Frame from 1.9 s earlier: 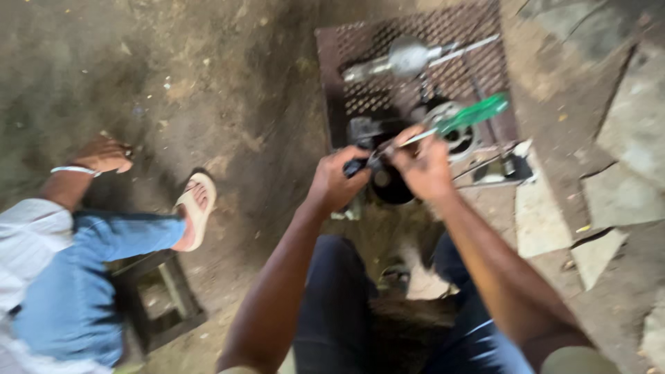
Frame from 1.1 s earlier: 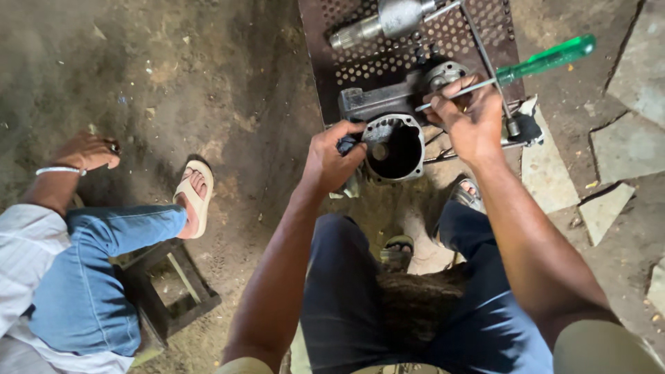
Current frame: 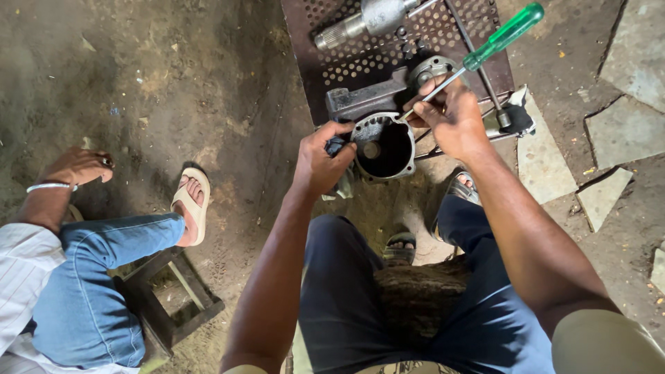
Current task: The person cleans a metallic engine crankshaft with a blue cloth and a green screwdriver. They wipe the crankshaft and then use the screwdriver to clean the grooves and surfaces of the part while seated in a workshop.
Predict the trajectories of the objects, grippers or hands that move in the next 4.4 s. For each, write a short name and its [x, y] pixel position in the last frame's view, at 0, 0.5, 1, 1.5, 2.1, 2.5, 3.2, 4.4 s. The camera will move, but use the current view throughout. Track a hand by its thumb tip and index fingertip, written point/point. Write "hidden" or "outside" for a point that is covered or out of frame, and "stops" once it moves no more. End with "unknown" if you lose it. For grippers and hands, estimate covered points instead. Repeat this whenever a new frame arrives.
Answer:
green-handled screwdriver: [473, 61] [484, 84] [504, 82] [469, 128] [492, 147] [481, 157] [480, 169] [485, 157]
blue cloth: [337, 151] [337, 154] [337, 152] [357, 172] [328, 192] [334, 195] stops
left hand: [352, 145]/[351, 128] [353, 148]/[351, 130] [353, 147]/[350, 131] [371, 169]/[365, 131] [364, 176]/[350, 158] [366, 188]/[357, 168] stops
right hand: [419, 109]/[427, 92] [424, 116]/[436, 104] [438, 118]/[450, 107] [401, 151]/[412, 147] [432, 158]/[447, 152] [425, 167]/[439, 162] [417, 173]/[432, 169] [424, 165]/[437, 162]

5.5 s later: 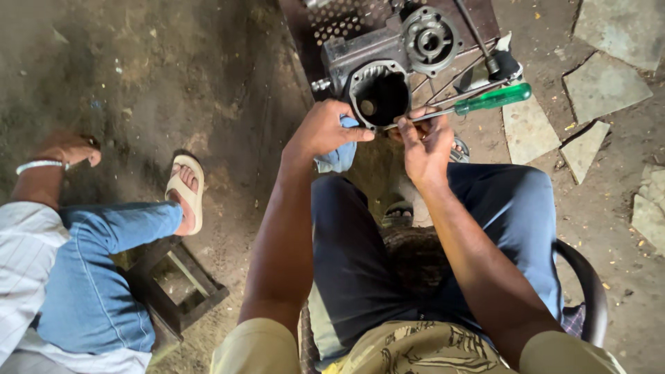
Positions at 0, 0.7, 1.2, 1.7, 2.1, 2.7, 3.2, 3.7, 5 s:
green-handled screwdriver: [458, 108] [454, 120] [445, 149] [437, 170] [433, 175] [428, 170] [430, 169] [424, 172] [421, 178]
left hand: [367, 139]/[358, 125] [369, 141]/[359, 125] [369, 141]/[359, 129] [370, 134]/[361, 134] [364, 112]/[353, 124] [361, 107]/[349, 120] [363, 109]/[350, 120] [367, 127]/[356, 122] [368, 116]/[345, 123]
right hand: [400, 123]/[411, 119] [399, 128]/[409, 126] [391, 139]/[399, 139] [393, 153]/[395, 145] [393, 150]/[393, 146] [387, 144]/[390, 139] [389, 139]/[391, 135] [387, 146]/[391, 140] [387, 143]/[389, 140]

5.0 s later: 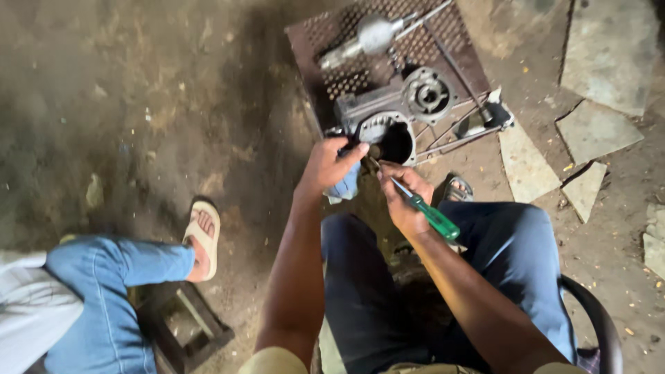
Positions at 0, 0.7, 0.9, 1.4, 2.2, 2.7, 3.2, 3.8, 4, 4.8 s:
green-handled screwdriver: [416, 202] [469, 182] [510, 145] [520, 76] [507, 57] [438, 79] [434, 80] [424, 84] stops
blue cloth: [345, 182] [348, 174] [344, 178] [350, 188] [335, 180] [332, 165] [333, 159] [378, 110] [419, 90] [473, 96]
metal crankshaft with grooved head: [369, 38] [369, 38] [369, 38] [369, 38] [369, 38] [369, 38] [369, 38] [369, 38] [369, 38] [346, 63]
left hand: [364, 148]/[345, 155] [356, 127]/[344, 141] [354, 131]/[339, 143] [365, 149]/[344, 160] [339, 146]/[329, 156] [326, 140]/[319, 145] [325, 136]/[321, 137] [361, 82]/[359, 78] [405, 63]/[401, 56] [369, 79]/[355, 47]
right hand: [382, 171]/[384, 169] [466, 157]/[451, 159] [487, 127]/[490, 128] [480, 82]/[490, 85] [475, 72]/[477, 73] [452, 98]/[451, 82] [452, 101]/[443, 85] [440, 100]/[438, 88] [447, 85]/[448, 72] [495, 75]/[478, 82]

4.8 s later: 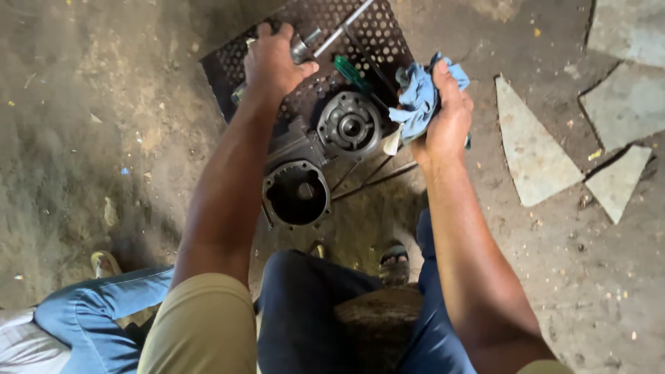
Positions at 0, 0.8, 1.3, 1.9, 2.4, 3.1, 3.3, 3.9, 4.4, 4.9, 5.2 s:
blue cloth: [419, 98] [344, 86] [380, 146] [388, 136] [391, 148] [416, 115] [413, 106] [443, 91] [406, 119] [414, 118] [417, 123]
metal crankshaft with grooved head: [283, 54] [294, 31] [384, 108] [381, 104] [366, 110] [377, 106] [371, 99] [350, 82] [391, 78] [405, 72] [400, 78]
left hand: [314, 69]/[290, 31] [284, 8]/[280, 13] [407, 102]/[410, 76] [413, 82]/[399, 57] [338, 81]/[383, 62] [342, 53]/[388, 54] [328, 39]/[367, 42] [289, 21]/[323, 12] [400, 27]/[386, 27] [351, 9]/[395, 7] [347, 55]/[362, 23]
right hand: [446, 65]/[427, 75] [347, 115]/[393, 53] [345, 142]/[366, 105] [345, 133]/[364, 106] [383, 144]/[371, 101] [399, 105]/[374, 124] [388, 108]/[370, 111] [456, 94]/[440, 80] [380, 134]/[371, 122] [384, 111]/[381, 100] [385, 110]/[375, 100]

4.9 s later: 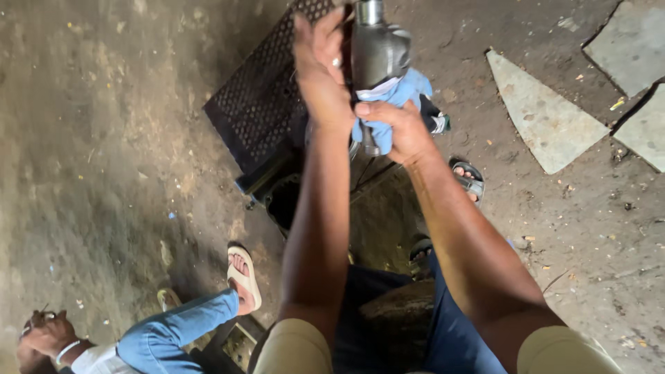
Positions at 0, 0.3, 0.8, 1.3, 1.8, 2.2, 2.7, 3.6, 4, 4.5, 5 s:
blue cloth: [395, 104] [399, 108] [396, 107] [394, 111] [397, 108] [394, 113] [375, 141] [440, 255] [341, 284] [381, 269] [352, 294]
metal crankshaft with grooved head: [378, 60] [373, 69] [379, 59] [365, 70] [335, 88] [327, 96] [281, 181] [309, 321] [332, 315] [321, 337] [319, 360]
left hand: [291, 26]/[343, 4] [297, 70]/[313, 32] [255, 47]/[266, 2] [273, 56]/[282, 10] [369, 98]/[345, 80] [358, 103]/[332, 83] [271, 181]/[276, 153] [330, 342]/[319, 302] [359, 343]/[342, 291] outside/[340, 317] outside/[339, 344]
right hand: [362, 106]/[359, 96] [360, 106]/[353, 98] [358, 104]/[355, 99] [341, 118]/[345, 125] [339, 128]/[343, 97] [334, 136]/[344, 102] [339, 161]/[346, 140] [430, 271]/[469, 280] [334, 306]/[350, 286] [362, 288]/[371, 237] [339, 295]/[334, 284]

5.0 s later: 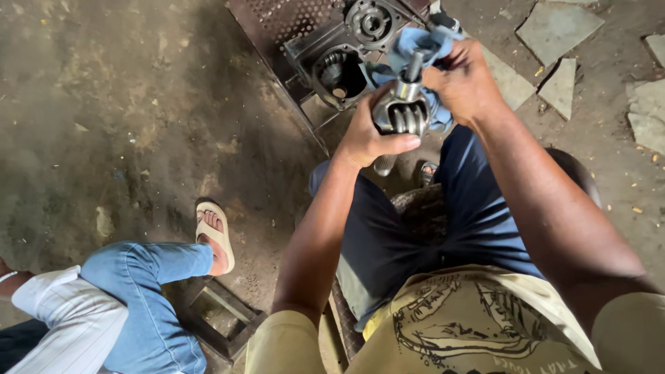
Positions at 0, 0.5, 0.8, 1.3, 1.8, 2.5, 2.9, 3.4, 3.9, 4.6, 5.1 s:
blue cloth: [424, 57] [437, 42] [393, 65] [434, 87] [450, 126] [452, 133] [442, 184] [558, 223] [551, 217] [494, 188] [490, 161]
metal crankshaft with grooved head: [400, 114] [406, 96] [402, 97] [394, 100] [407, 110] [409, 115] [404, 113] [412, 117] [411, 114] [408, 110] [410, 98]
left hand: [411, 139]/[415, 95] [428, 111]/[397, 70] [414, 104]/[394, 74] [419, 107]/[383, 73] [426, 128]/[397, 77] [426, 128]/[396, 78] [431, 120]/[391, 77] [437, 125]/[402, 82] [439, 124]/[402, 80] [435, 125]/[401, 78] [441, 111]/[405, 67]
right hand: [409, 72]/[410, 55] [437, 45]/[442, 35] [383, 102]/[384, 77] [449, 83]/[452, 83] [454, 86]/[462, 80] [468, 93]/[470, 97] [488, 202]/[480, 195] [545, 207]/[529, 198] [540, 197]/[524, 184] [465, 117]/[466, 83] [455, 80]/[463, 66]

